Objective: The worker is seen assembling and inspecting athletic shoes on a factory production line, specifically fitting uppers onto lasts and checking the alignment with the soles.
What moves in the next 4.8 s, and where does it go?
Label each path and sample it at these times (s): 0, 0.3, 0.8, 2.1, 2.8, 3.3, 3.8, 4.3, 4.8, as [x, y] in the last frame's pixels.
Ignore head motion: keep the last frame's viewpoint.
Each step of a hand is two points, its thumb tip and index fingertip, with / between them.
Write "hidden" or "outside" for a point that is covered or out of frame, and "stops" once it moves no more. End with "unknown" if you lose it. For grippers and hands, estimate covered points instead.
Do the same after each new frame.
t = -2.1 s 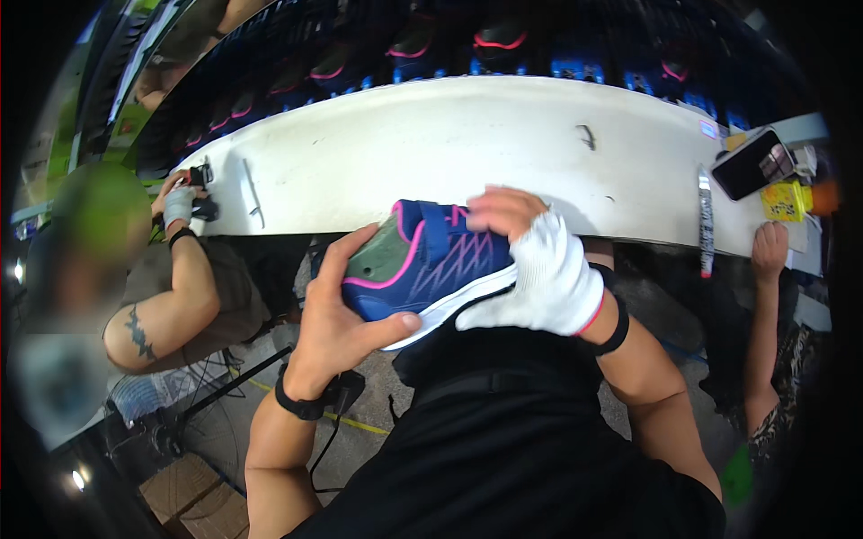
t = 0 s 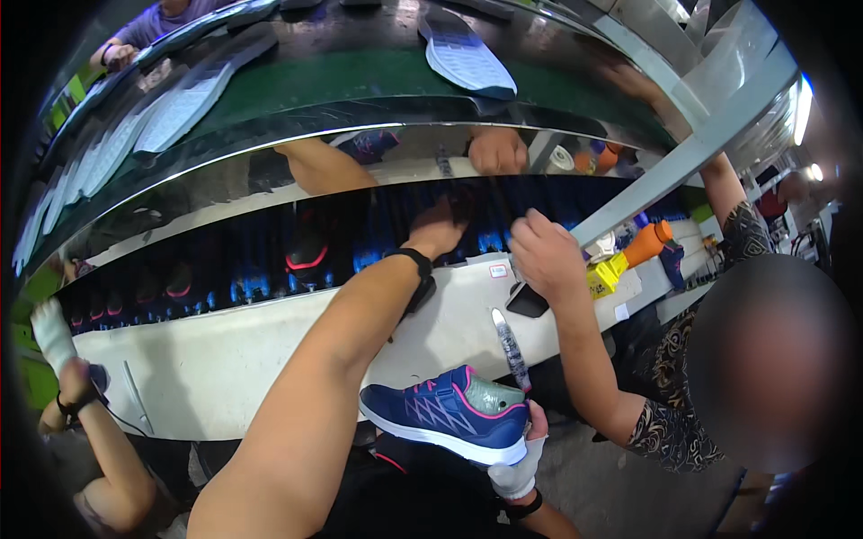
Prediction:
blue and pink shoe upper on a last: [456, 205] [343, 338] [247, 453] [352, 534] [380, 506] [358, 518] [303, 485] [325, 461] [396, 503]
white and blue shoe sole: [468, 57] [468, 57] [468, 57] [443, 487] [405, 487] [418, 448] [348, 451] [320, 478] [400, 462]
left hand: [456, 215]/[440, 198] [291, 326]/[300, 313] [322, 416]/[303, 379] [368, 493]/[351, 490] [399, 511]/[361, 503] [401, 514]/[375, 457] [331, 500]/[294, 453] [323, 497]/[271, 448] [378, 478]/[373, 448]

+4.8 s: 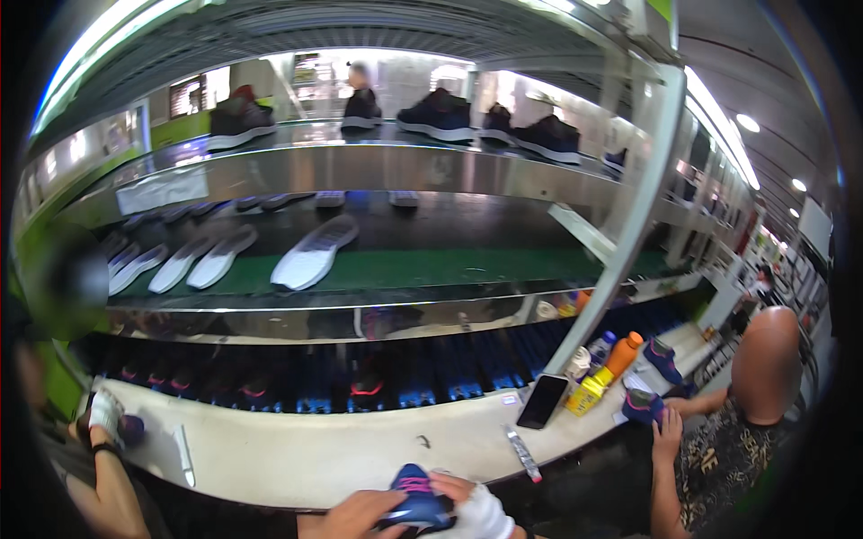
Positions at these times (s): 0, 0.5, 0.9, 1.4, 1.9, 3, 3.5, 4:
blue and pink shoe upper on a last: [415, 499] [425, 495] [424, 502] [411, 506] [372, 477] [392, 445] [424, 451] [451, 467]
white and blue shoe sole: [421, 530] [448, 520] [446, 529] [429, 534] [406, 468] [433, 444] [447, 443] [465, 457]
left hand: [402, 530]/[402, 499] [436, 537]/[421, 524] [434, 535]/[413, 523] [359, 522]/[367, 502] [386, 505]/[368, 458] [394, 469]/[378, 423] [431, 478]/[410, 436] [450, 491]/[433, 453]
right hand: [421, 531]/[428, 487] outside/[450, 485] outside/[454, 506] [495, 478]/[472, 481] [382, 503]/[376, 431] [463, 419]/[446, 401] [455, 434]/[445, 414] [471, 451]/[457, 438]

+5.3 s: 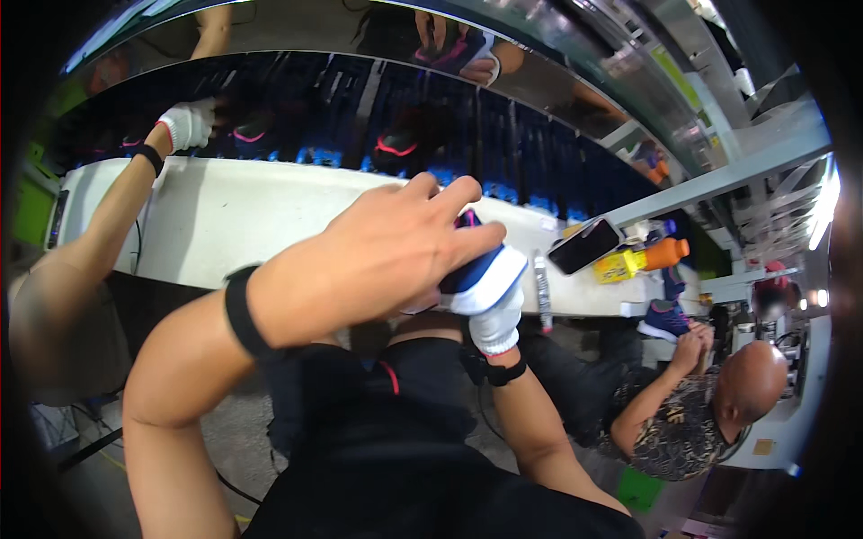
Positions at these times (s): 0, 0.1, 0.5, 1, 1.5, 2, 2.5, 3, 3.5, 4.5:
blue and pink shoe upper on a last: [465, 256] [438, 296] [344, 295] [317, 312] [320, 322] [355, 309] [487, 320] [444, 364] [408, 375] [473, 330]
white and blue shoe sole: [492, 280] [449, 335] [333, 354] [328, 364] [332, 369] [378, 348] [491, 373] [421, 398] [428, 320] [482, 283]
left hand: [424, 294]/[483, 229] [409, 357]/[464, 258] [341, 377]/[345, 279] [324, 385]/[278, 262] [319, 382]/[272, 289] [337, 347]/[295, 265] [471, 351]/[466, 264] [382, 298]/[391, 272] [379, 348]/[378, 289] [430, 270]/[437, 257]
right hand: [459, 279]/[486, 240] [431, 306]/[455, 284] [357, 348]/[384, 335] [345, 362]/[362, 335] [341, 360]/[351, 275] [453, 317]/[446, 271] [494, 388]/[526, 311] [486, 397]/[488, 342] [461, 401]/[476, 388] [486, 407]/[528, 362]

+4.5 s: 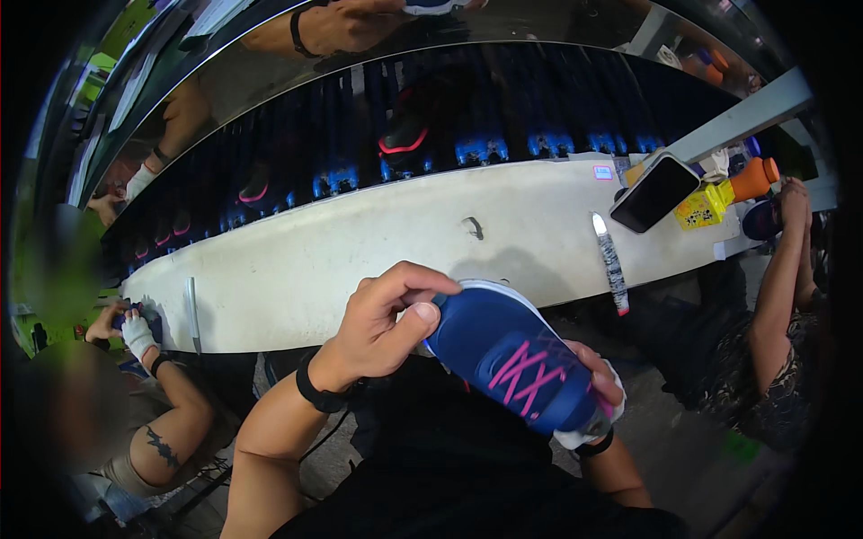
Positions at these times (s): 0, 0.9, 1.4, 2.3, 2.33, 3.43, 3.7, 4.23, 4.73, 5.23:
blue and pink shoe upper on a last: [512, 357] [621, 330] hidden hidden hidden hidden hidden hidden hidden hidden
white and blue shoe sole: [519, 296] [575, 326] hidden hidden hidden hidden hidden hidden hidden hidden
black and red shoe upper on a last: [406, 129] [420, 122] [400, 130] [421, 279] [417, 284] [386, 267] [306, 284] [386, 363] [383, 376] [397, 375]
white and black shoe sole: hidden outside outside outside outside [534, 287] [527, 292] [584, 360] [433, 431] [430, 435]
left hand: [435, 311]/[448, 286] [423, 146]/[390, 117] [381, 131]/[375, 132] [351, 269]/[348, 235] [350, 272]/[341, 238] [428, 338]/[455, 319] [309, 319]/[269, 256] [358, 413]/[344, 394] [364, 489]/[342, 455] [382, 483]/[336, 458]
right hand: [547, 426]/[592, 375] [654, 363]/[583, 328] unknown

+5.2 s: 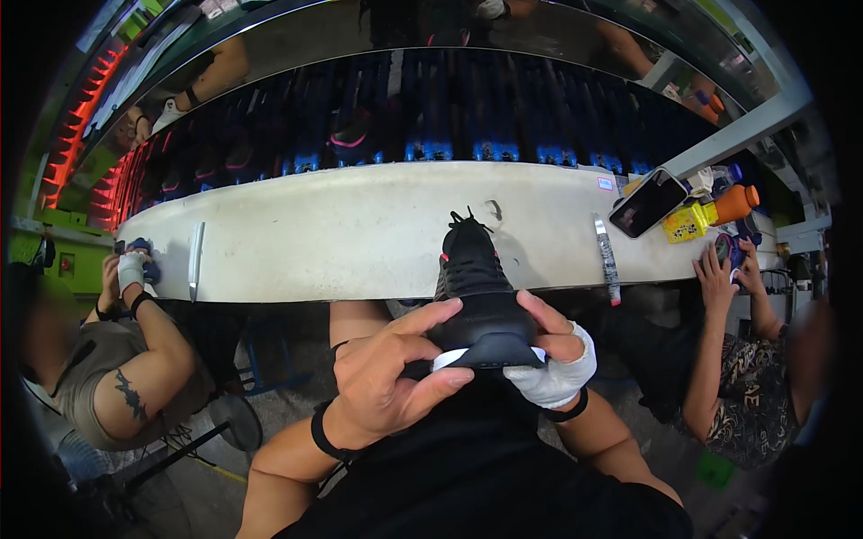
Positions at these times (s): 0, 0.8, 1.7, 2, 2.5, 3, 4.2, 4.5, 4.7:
black and red shoe upper on a last: [479, 290] [401, 294] [437, 306] [489, 292] [483, 290] [478, 292] [388, 220] [484, 255] [493, 278]
white and black shoe sole: [488, 356] [392, 344] [463, 365] [522, 345] [523, 345] [511, 338] [447, 205] [534, 233] [546, 261]
left hand: [475, 375]/[432, 354] [402, 381]/[377, 258] [424, 374]/[426, 311] [482, 351]/[470, 321] [485, 365]/[458, 339] [388, 311]/[390, 273] [360, 272]/[345, 171] [422, 301]/[423, 221] [422, 318]/[448, 236]
right hand: [489, 369]/[514, 347] [442, 358]/[457, 330] [460, 368]/[493, 288] [497, 386]/[550, 293] [502, 368]/[550, 302] [631, 327]/[603, 294] [384, 234]/[394, 135] [521, 205]/[484, 122] [523, 269]/[504, 158]

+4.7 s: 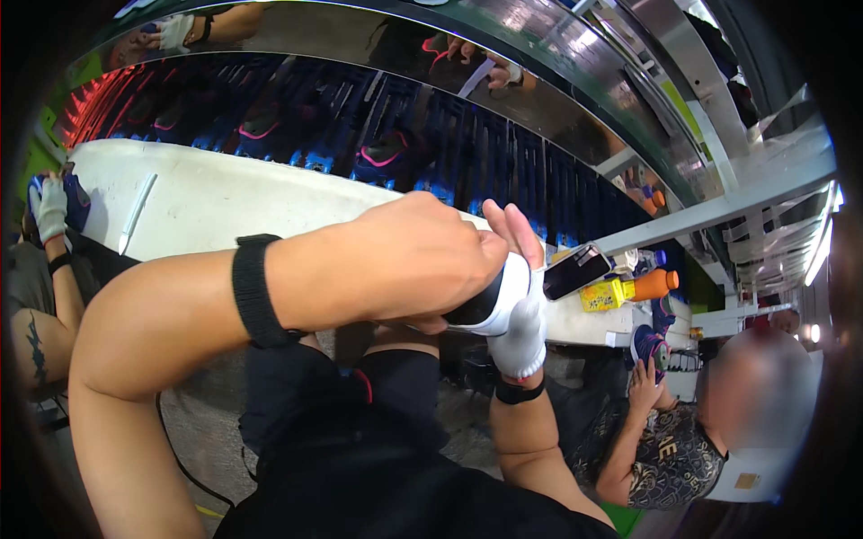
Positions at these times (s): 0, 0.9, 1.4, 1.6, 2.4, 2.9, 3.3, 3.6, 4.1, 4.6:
black and red shoe upper on a last: [472, 296] [417, 327] [478, 338] [487, 312] outside hidden hidden hidden hidden hidden
white and black shoe sole: [508, 294] [431, 402] [460, 372] [467, 341] outside hidden hidden hidden hidden hidden
blue and pink shoe upper on a last: [386, 151] [386, 151] [398, 151] [378, 154] [312, 249] [371, 290] [371, 287] [372, 288] [364, 291] [309, 294]
white and blue shoe sole: hidden outside outside outside outside [547, 285] [375, 346] [375, 339] [362, 334] [304, 334]
left hand: [422, 312]/[466, 252] [407, 360]/[402, 223] [401, 164]/[390, 142] [372, 136]/[362, 133] [395, 273]/[414, 234] [349, 321]/[376, 298] [360, 358]/[345, 329] [369, 355]/[337, 332] [351, 349]/[311, 338] [302, 372]/[294, 275]
right hand: [529, 278]/[510, 211] [420, 378]/[463, 306] [512, 422]/[547, 352] [552, 398]/[564, 334] [439, 15]/[454, 15] [522, 332]/[565, 317] [411, 371]/[400, 341] [380, 357]/[408, 334] [363, 350]/[397, 342] [328, 353]/[345, 334]

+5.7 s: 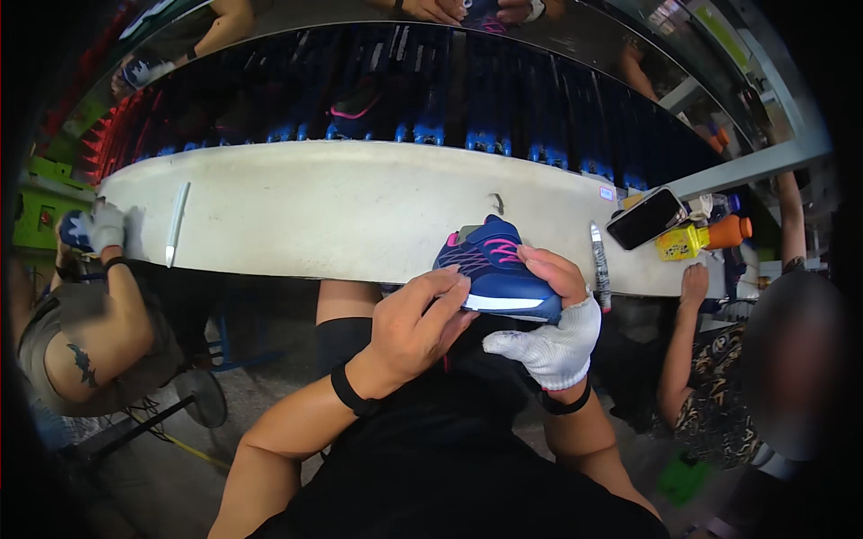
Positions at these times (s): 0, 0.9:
white and blue shoe sole: [502, 306] [483, 315]
left hand: [467, 308]/[467, 279] [416, 295]/[425, 260]
right hand: [477, 346]/[528, 266] [532, 330]/[532, 293]

